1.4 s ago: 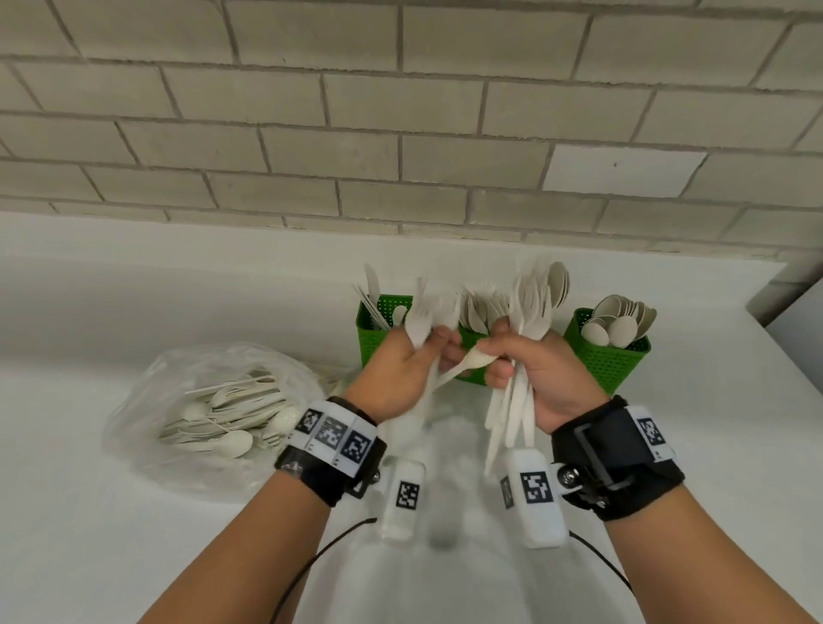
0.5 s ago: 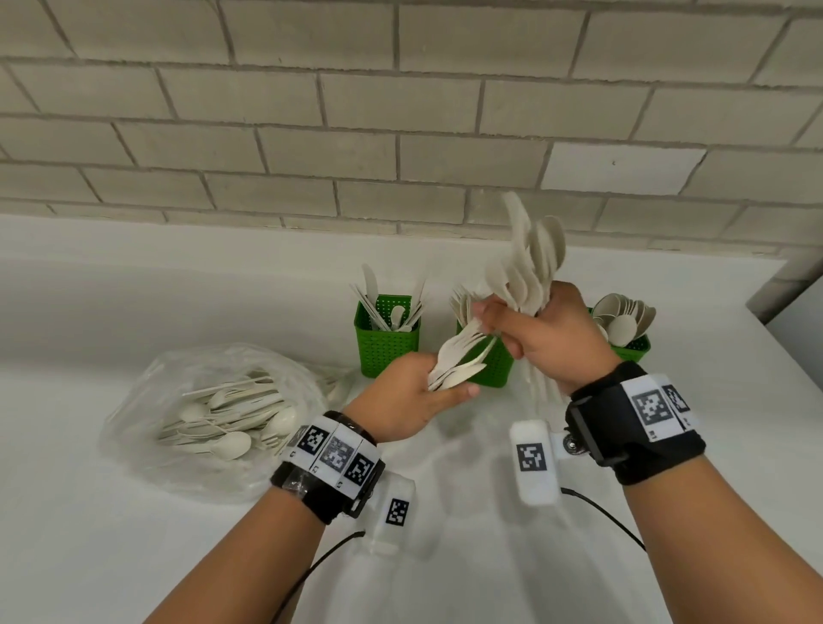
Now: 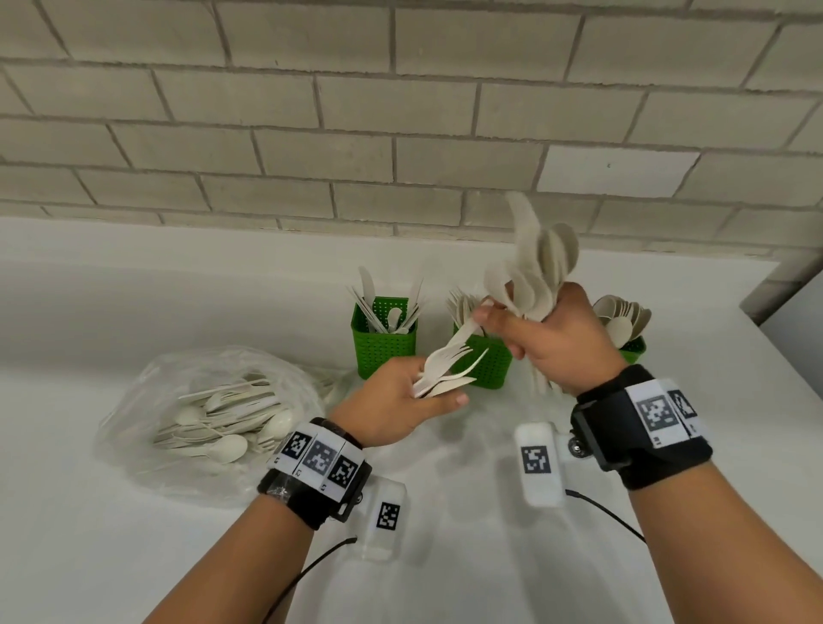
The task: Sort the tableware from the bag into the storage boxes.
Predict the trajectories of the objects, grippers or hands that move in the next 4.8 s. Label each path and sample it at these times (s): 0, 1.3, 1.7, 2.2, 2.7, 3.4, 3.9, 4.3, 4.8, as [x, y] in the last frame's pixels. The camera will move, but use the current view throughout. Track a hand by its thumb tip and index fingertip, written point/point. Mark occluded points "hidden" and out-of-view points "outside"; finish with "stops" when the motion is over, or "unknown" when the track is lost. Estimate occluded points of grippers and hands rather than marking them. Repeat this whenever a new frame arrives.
bunch of white plastic forks and spoons: [535, 277] [447, 356] [440, 380] [422, 371] [425, 375] [455, 380] [464, 341] [437, 347] [436, 350]
small bunch of white plastic forks: hidden hidden hidden hidden hidden [504, 424] [529, 376] [528, 358] [517, 327]
left hand: [463, 395]/[450, 396] [480, 385]/[466, 356] [469, 408]/[459, 379] [444, 394]/[449, 382] [462, 396]/[465, 392] [497, 383]/[500, 382] [513, 352]/[501, 351] [474, 359]/[478, 356] [474, 346]/[483, 347]
right hand: [482, 305]/[498, 326] [422, 399]/[433, 361] [425, 420]/[423, 407] [432, 424]/[432, 414] [448, 372]/[449, 383] [511, 397]/[500, 396] [525, 310]/[496, 333] [530, 313]/[524, 318] [489, 315]/[494, 332]

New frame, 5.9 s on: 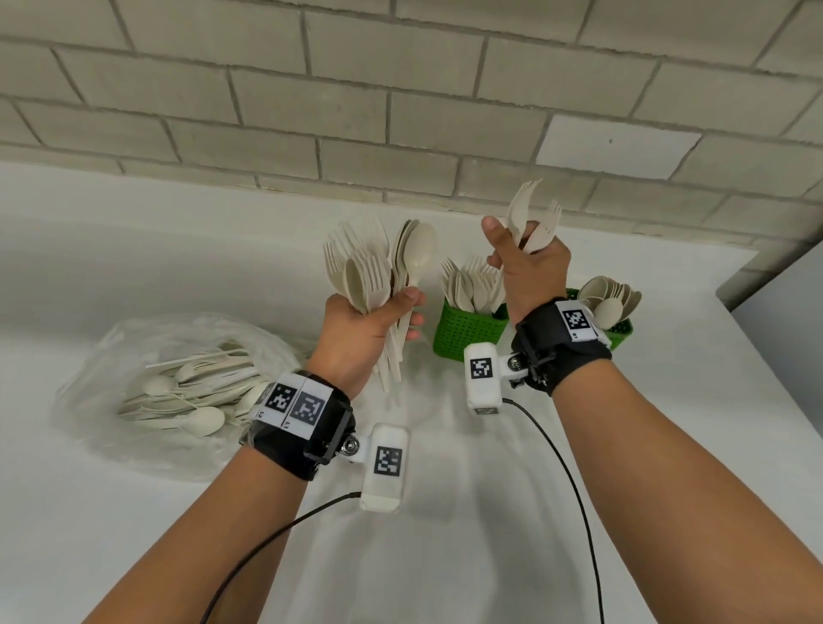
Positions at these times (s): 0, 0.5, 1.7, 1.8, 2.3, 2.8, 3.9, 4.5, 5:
bunch of white plastic forks and spoons: [382, 283] [391, 279] [408, 313] [409, 314] [427, 321] [444, 312] [459, 320] [437, 312] [441, 325]
few white plastic spoons: hidden hidden [488, 316] [492, 321] [615, 272] [643, 257] hidden hidden hidden
left hand: [410, 291]/[411, 293] [422, 288]/[424, 290] [448, 316]/[455, 318] [449, 316]/[456, 317] [465, 324]/[474, 330] [480, 318]/[493, 325] [499, 328]/[513, 330] [463, 325]/[467, 324] [462, 349]/[452, 313]
right hand: [485, 224]/[501, 239] [503, 244]/[493, 230] [506, 282]/[498, 294] [506, 286]/[494, 292] [658, 249]/[645, 256] [688, 229]/[668, 211] [494, 290]/[490, 297] [463, 299]/[467, 314] [464, 291]/[475, 329]

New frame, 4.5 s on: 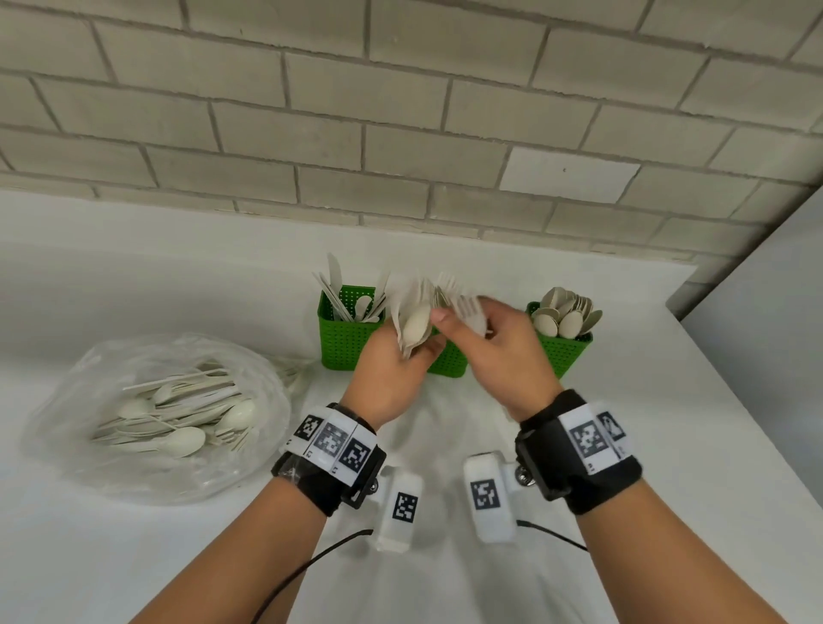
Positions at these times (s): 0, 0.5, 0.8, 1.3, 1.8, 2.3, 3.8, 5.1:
bunch of white plastic forks and spoons: [414, 325] [418, 338] [408, 349] [406, 346] [387, 336] [403, 334] [391, 322] [414, 315]
bunch of white plastic forks: [469, 315] [463, 315] [469, 318] [473, 329] [514, 332] [471, 327] [528, 287] [498, 285]
left hand: [439, 336]/[442, 335] [438, 359]/[428, 326] [438, 356]/[433, 356] [429, 346]/[441, 367] [404, 334]/[413, 331] [430, 332]/[442, 329] [423, 322]/[439, 336] [431, 326]/[450, 324]
right hand: [438, 311]/[441, 326] [439, 304]/[450, 339] [449, 313]/[460, 345] [433, 323]/[440, 341] [532, 289]/[515, 300] [427, 317]/[425, 338] [485, 249]/[487, 262] [457, 269]/[459, 289]

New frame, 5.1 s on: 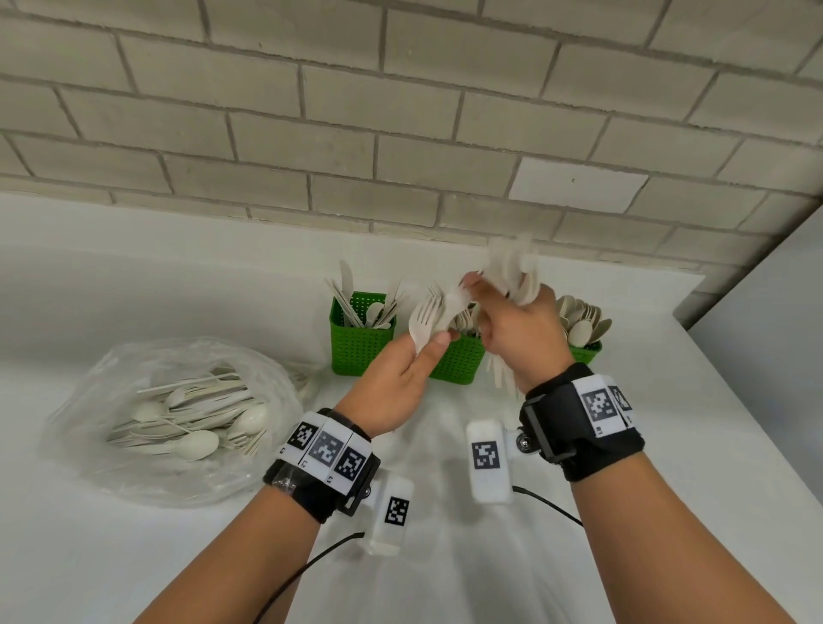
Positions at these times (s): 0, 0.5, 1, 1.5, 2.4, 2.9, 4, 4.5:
bunch of white plastic forks: [512, 293] [582, 286] [475, 317] [506, 316] [476, 316] [511, 246] [462, 308] [462, 308]
white plastic spoon: hidden hidden hidden [409, 313] [442, 299] [455, 201] [426, 231] [435, 229]
left hand: [444, 333]/[462, 332] [433, 323]/[447, 332] [431, 352]/[428, 288] [457, 334]/[445, 307] [499, 328]/[479, 304] [471, 203]/[486, 205] [436, 236]/[450, 242] [452, 230]/[457, 240]
right hand: [471, 277]/[474, 297] [536, 257]/[556, 257] [425, 314]/[427, 316] [458, 315]/[474, 294] [441, 348]/[441, 350] [464, 260]/[484, 264] [469, 259]/[479, 225] [483, 273]/[482, 243]

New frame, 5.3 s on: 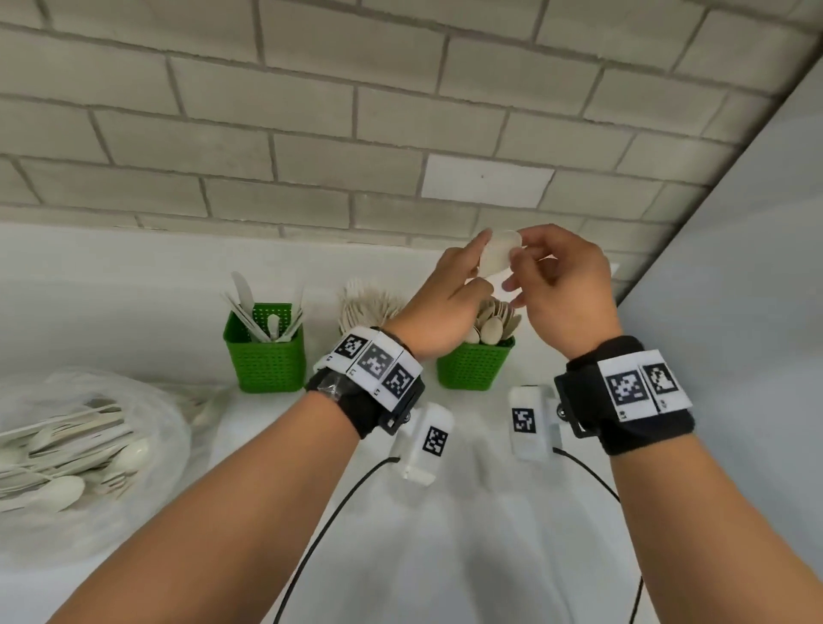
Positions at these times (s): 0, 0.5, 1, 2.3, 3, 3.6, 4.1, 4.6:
white plastic spoon: [498, 253] [515, 278] hidden hidden hidden hidden hidden hidden
bunch of mixed white plastic cutlery: hidden hidden hidden outside outside outside [36, 410] [42, 394]
clear plastic bag of cutlery: [77, 463] [77, 463] [77, 463] [78, 437] [62, 440] [101, 447] stops
left hand: [487, 277]/[491, 231] [511, 264]/[518, 252] [311, 312]/[308, 292] outside outside [36, 400]/outside [77, 437]/[46, 387] [88, 416]/outside
right hand: [516, 249]/[506, 244] [529, 269]/[518, 261] [424, 307]/[405, 285] [12, 492]/[7, 437] outside outside/[8, 362] [69, 473]/[97, 398] [53, 474]/[85, 412]

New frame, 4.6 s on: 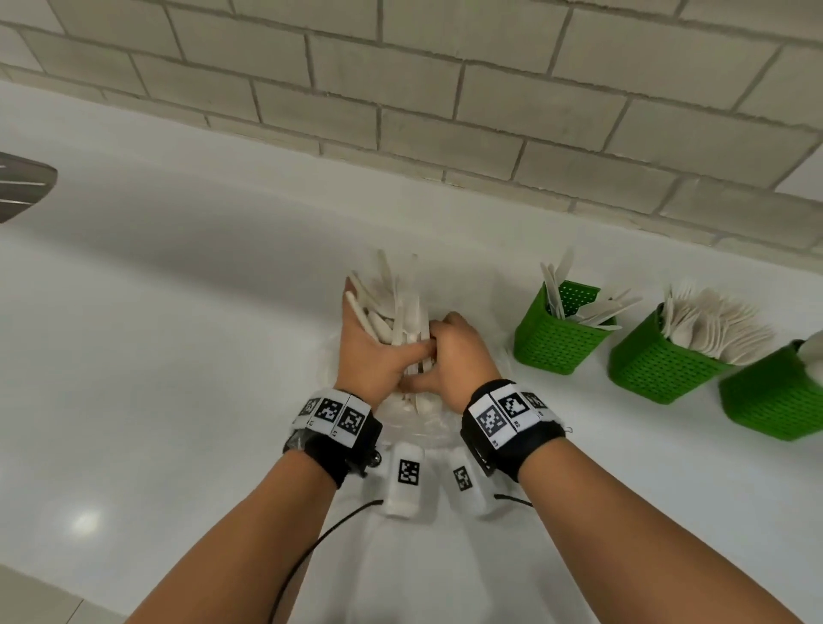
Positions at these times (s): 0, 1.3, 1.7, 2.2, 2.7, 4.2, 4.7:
bunch of mixed white plastic cutlery: [396, 322] [576, 306] [670, 261] [696, 395] [632, 403] [662, 433] [655, 434]
small bunch of white plastic spoons: hidden hidden hidden hidden [689, 468] [769, 434] [766, 425]
left hand: [434, 352]/[375, 280] [585, 353]/[578, 339] [689, 328]/[677, 318] [728, 458]/[719, 424] [672, 418]/[666, 405] [696, 461]/[702, 434] [700, 449]/[703, 427]
right hand: [395, 390]/[411, 343] [516, 394]/[537, 340] [521, 443]/[512, 407] [651, 470]/[655, 417] [678, 481]/[663, 478] [713, 433]/[720, 393] [715, 402]/[717, 427]

